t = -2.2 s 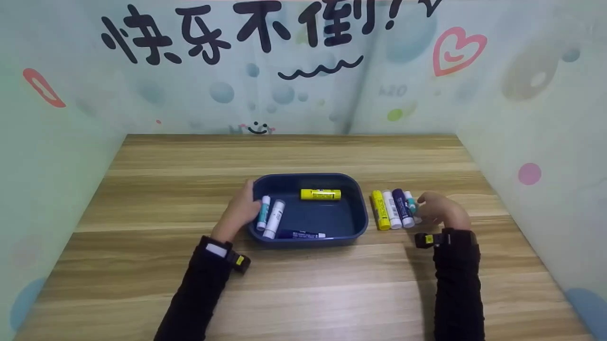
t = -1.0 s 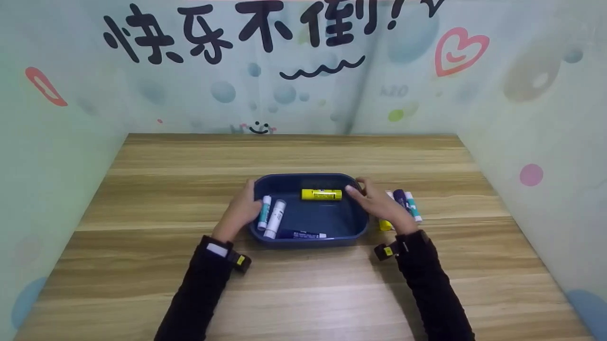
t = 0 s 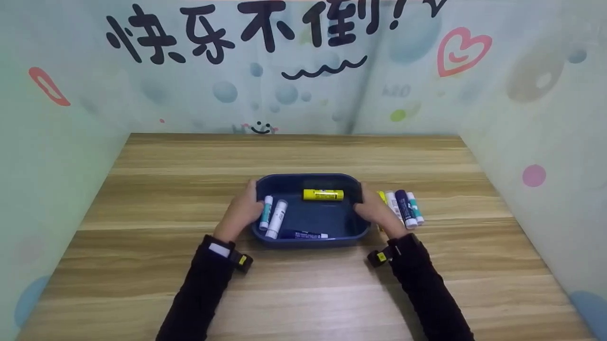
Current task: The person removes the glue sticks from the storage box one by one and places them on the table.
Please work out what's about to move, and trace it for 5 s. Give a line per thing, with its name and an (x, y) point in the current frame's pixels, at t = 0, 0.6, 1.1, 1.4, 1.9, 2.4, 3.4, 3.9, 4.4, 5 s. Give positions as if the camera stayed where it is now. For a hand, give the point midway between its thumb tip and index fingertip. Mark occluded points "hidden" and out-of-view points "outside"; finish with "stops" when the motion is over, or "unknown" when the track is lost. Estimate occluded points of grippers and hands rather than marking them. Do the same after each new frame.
white glue stick: (276, 219) (276, 219) (279, 215) (280, 213) (282, 211) (280, 202) (230, 196) (203, 210) (192, 218) (194, 216)
left hand: (258, 183) (277, 183) (284, 209) (283, 212) (286, 209) (286, 200) (236, 184) (209, 196) (200, 209) (205, 195)

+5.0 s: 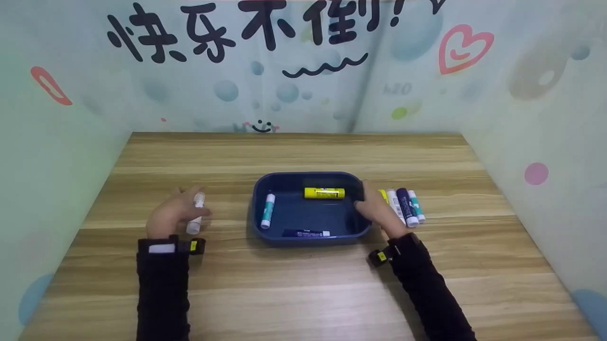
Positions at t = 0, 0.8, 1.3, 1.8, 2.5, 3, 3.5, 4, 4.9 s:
dark navy glue stick: (306, 233) (306, 233) (306, 233) (306, 233) (305, 232) (298, 226) (300, 220) (295, 212) (273, 197)
left hand: (207, 193) (265, 176) (298, 198) (307, 212) (298, 224) (290, 221) (293, 215) (290, 204) (269, 190)

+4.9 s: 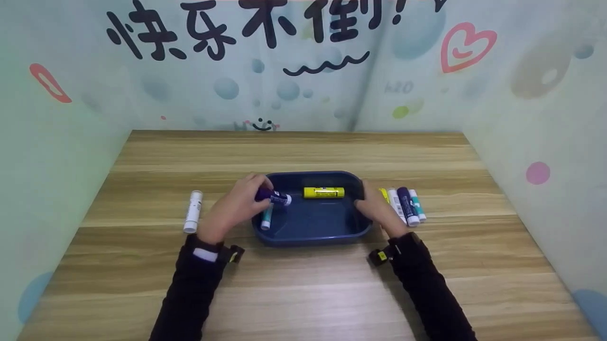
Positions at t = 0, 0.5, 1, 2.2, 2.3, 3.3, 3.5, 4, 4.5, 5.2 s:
dark navy glue stick: (273, 196) (245, 183) (215, 184) (213, 213) (212, 213) (209, 219) (207, 217) (203, 212) stops
yellow glue stick: (323, 192) (323, 192) (323, 192) (323, 192) (323, 192) (323, 192) (323, 192) (323, 192) (323, 192) (331, 232)
left hand: (269, 189) (243, 171) (212, 170) (216, 187) (216, 192) (214, 179) (230, 169) (281, 188) (292, 202) (310, 226)

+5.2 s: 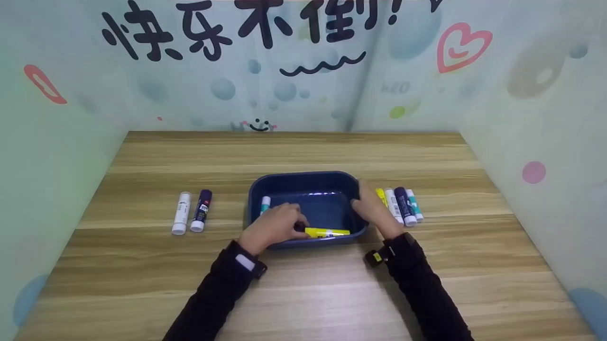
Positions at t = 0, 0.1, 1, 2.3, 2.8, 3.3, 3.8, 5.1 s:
yellow glue stick: (326, 232) (326, 232) (314, 219) (244, 186) (221, 197) (217, 211) (218, 210) (205, 213)
left hand: (307, 226) (306, 227) (301, 209) (242, 154) (227, 174) (223, 190) (218, 193) (278, 200)

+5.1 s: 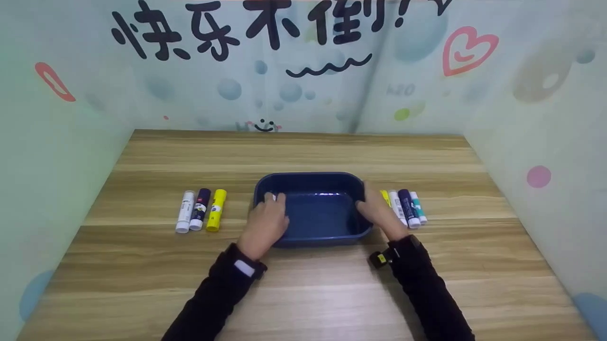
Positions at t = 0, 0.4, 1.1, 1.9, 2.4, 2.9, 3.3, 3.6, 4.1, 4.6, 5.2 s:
teal and white glue stick: (272, 199) (271, 202) (281, 204) (281, 196) (261, 182) (232, 191) (235, 205) (235, 213) hidden hidden (225, 203)
left hand: (282, 200) (280, 206) (281, 208) (282, 196) (267, 179) (239, 183) (237, 197) (234, 201) (228, 202) (227, 201) (256, 185)

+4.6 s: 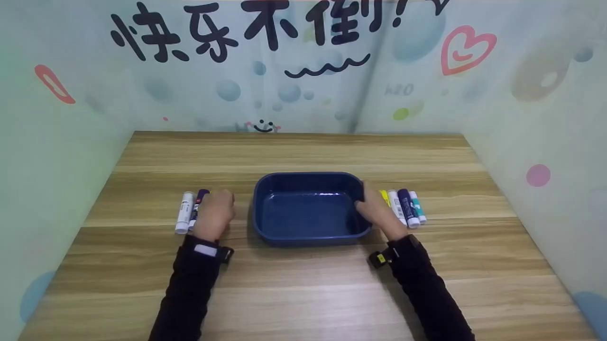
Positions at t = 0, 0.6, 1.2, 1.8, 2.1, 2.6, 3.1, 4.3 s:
dark blue storage box: (312, 208) (312, 208) (312, 208) (312, 208) (312, 208) (313, 209) (312, 204) (308, 180)
left hand: (227, 202) (255, 185) (256, 196) (257, 199) (258, 204) (252, 220) (252, 216) (255, 184)
right hand: (358, 187) (357, 187) (357, 188) (354, 184) (357, 185) (369, 212) (367, 208) (360, 177)

